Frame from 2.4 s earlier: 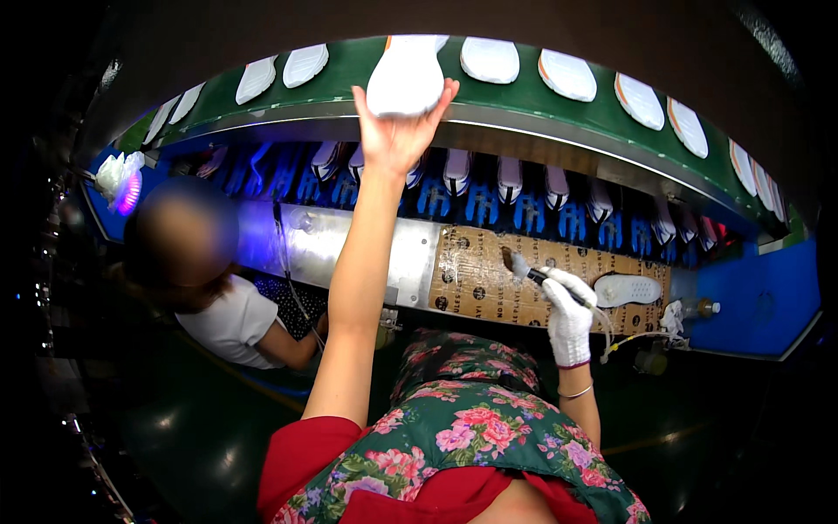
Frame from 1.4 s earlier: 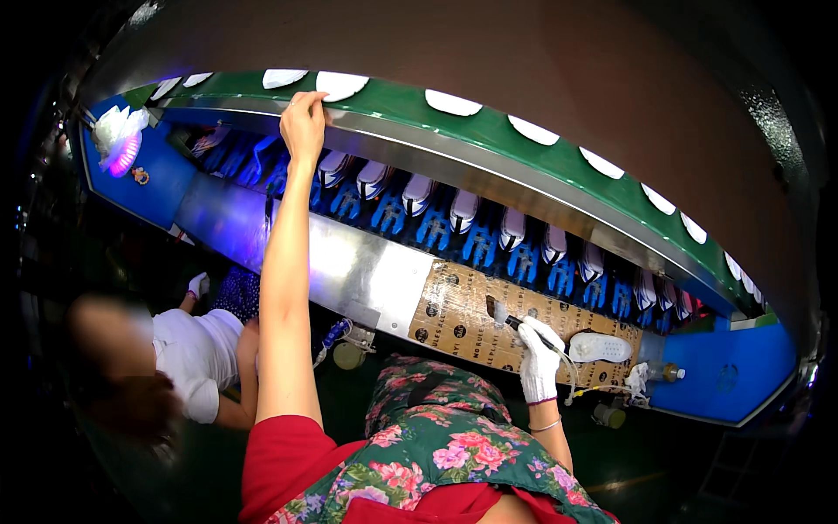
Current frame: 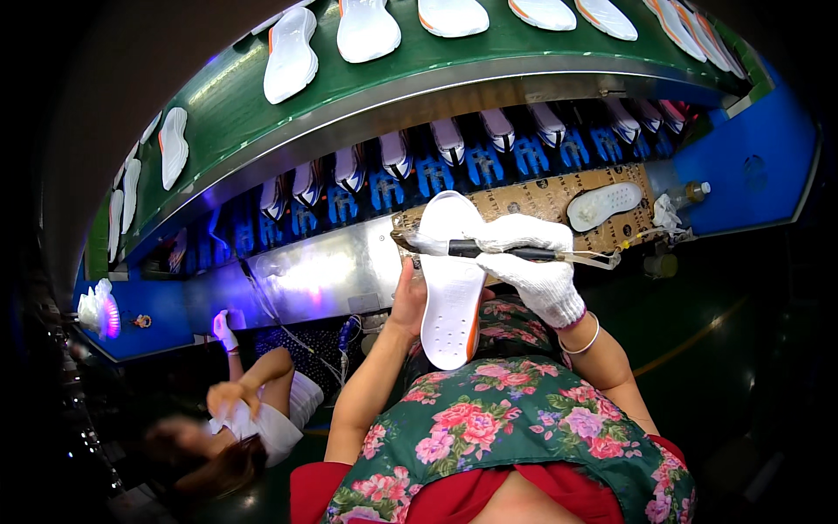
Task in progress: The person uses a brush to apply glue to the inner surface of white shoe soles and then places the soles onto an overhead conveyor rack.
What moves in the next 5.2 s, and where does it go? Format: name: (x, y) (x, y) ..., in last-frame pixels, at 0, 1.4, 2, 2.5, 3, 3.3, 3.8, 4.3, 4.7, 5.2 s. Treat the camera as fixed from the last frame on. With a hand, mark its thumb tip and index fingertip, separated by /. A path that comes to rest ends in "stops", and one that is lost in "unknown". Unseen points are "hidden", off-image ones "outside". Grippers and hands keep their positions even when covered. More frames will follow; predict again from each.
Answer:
glue brush with hose: (461, 248) (439, 228) (427, 289) (426, 299) (424, 316) (423, 306) (423, 328) (431, 324) (477, 234) (464, 256)
white sole with orange trim: (450, 280) (422, 251) (394, 225) (383, 218) (390, 203) (413, 205) (439, 230) (439, 241) (436, 237) (415, 249)
left hand: (402, 253)/(464, 256) (363, 239)/(431, 205) (337, 226)/(434, 203) (322, 218)/(408, 181) (323, 196)/(417, 174) (350, 176)/(446, 180) (413, 186)/(459, 206) (440, 189)/(463, 214) (444, 225)/(467, 217) (386, 257)/(438, 228)
right hand: (483, 264)/(481, 245) (458, 262)/(451, 246) (448, 308)/(439, 294) (441, 324)/(430, 318) (445, 332)/(436, 326) (442, 332)/(429, 325) (445, 343)/(431, 337) (450, 333)/(440, 328) (494, 244)/(493, 232) (480, 272)/(477, 259)

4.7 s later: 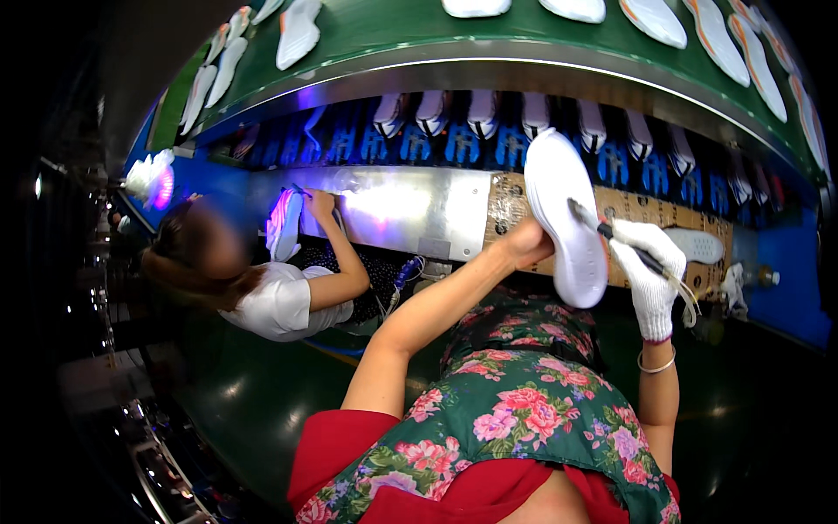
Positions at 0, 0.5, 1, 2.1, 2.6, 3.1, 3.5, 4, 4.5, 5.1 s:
glue brush with hose: (606, 231) (593, 247) (620, 192) (584, 214) (552, 224) (525, 261) (539, 249) (523, 254) (520, 262) (516, 254)
white sole with orange trim: (566, 216) (560, 223) (579, 210) (563, 185) (543, 162) (535, 157) (542, 154) (561, 165) (577, 176) (552, 160)
left hand: (567, 207)/(586, 207) (511, 215)/(564, 208) (536, 211)/(580, 202) (519, 188)/(571, 178) (485, 167)/(566, 166) (466, 156)/(554, 141) (467, 148)/(559, 149) (476, 132)/(574, 157) (494, 128)/(583, 161) (470, 122)/(576, 143)
right hand: (617, 246)/(620, 235) (600, 267)/(605, 254) (617, 239)/(626, 214) (581, 248)/(588, 225) (554, 263)/(557, 242) (534, 281)/(536, 271) (539, 280)/(541, 268) (528, 292)/(521, 278) (525, 303)/(516, 286) (520, 286)/(520, 274)

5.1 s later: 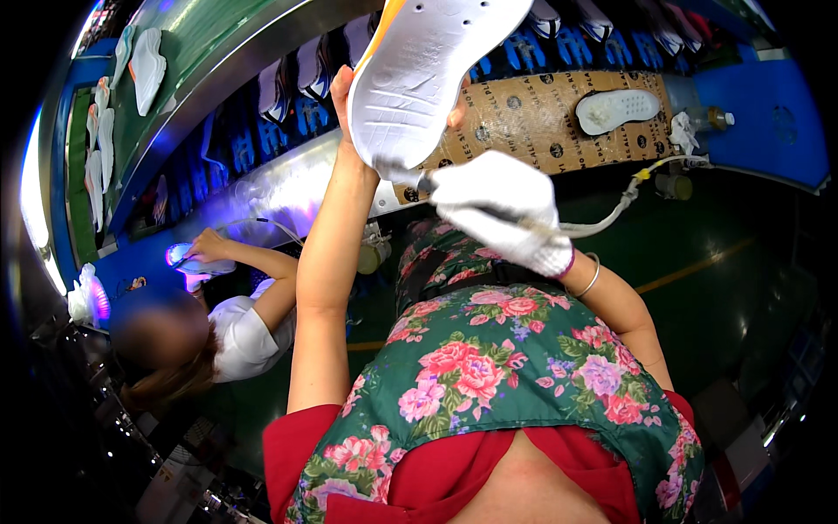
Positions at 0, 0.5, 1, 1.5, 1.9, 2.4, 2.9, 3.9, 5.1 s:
glue brush with hose: (429, 185) (507, 29) (479, 165) (463, 153) (474, 154) (467, 154) (463, 140) (415, 130) (388, 167)
white sole with orange trim: (422, 68) (440, 114) (348, 113) (212, 6) outside stops
white sole with orange trim: (147, 71) (147, 71) (147, 71) (147, 71) (147, 71) (152, 80) (176, 175) (404, 162) (385, 130)
left hand: (320, 72)/(450, 42) (374, 117)/(457, 101) (287, 154)/(371, 95) (184, 68)/(240, 4) (259, 7)/(196, 19) (175, 78)/(148, 80) (155, 260)/(141, 243) (342, 156)/(442, 134) (325, 134)/(409, 92)
right hand: (451, 217)/(443, 204) (520, 75)/(514, 53) (501, 180)/(494, 162) (481, 157)/(479, 141) (489, 160)/(487, 146) (485, 157)/(482, 143) (477, 143)/(472, 128) (442, 153)/(436, 127) (424, 200)/(409, 186)

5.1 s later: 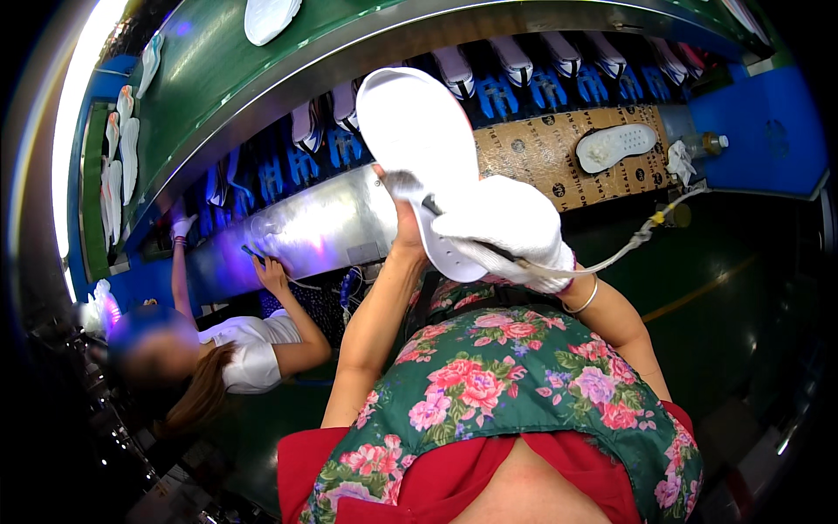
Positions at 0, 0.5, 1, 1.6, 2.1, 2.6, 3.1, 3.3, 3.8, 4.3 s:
glue brush with hose: (431, 204) (442, 218) (431, 265) (437, 239) (435, 262) (444, 249) (444, 247) (452, 225) (476, 216) (489, 195)
white sole with orange trim: (424, 170) (396, 162) (389, 160) (407, 148) (456, 165) (471, 189) (457, 174) (452, 176) (442, 209) (423, 215)
left hand: (364, 169)/(442, 134) (334, 169)/(440, 141) (315, 167)/(414, 131) (329, 130)/(442, 119) (402, 118)/(467, 129) (487, 143)/(478, 162) (455, 123)/(465, 142) (431, 118)/(471, 131) (416, 153)/(471, 170) (388, 157)/(477, 179)
right hand: (462, 234)/(450, 221) (463, 255)/(450, 242) (460, 285)/(445, 279) (458, 272)/(443, 263) (458, 292)/(442, 286) (462, 283)/(449, 275) (461, 269)/(453, 258) (469, 241)/(465, 222) (502, 213)/(495, 201) (509, 216)/(506, 201)

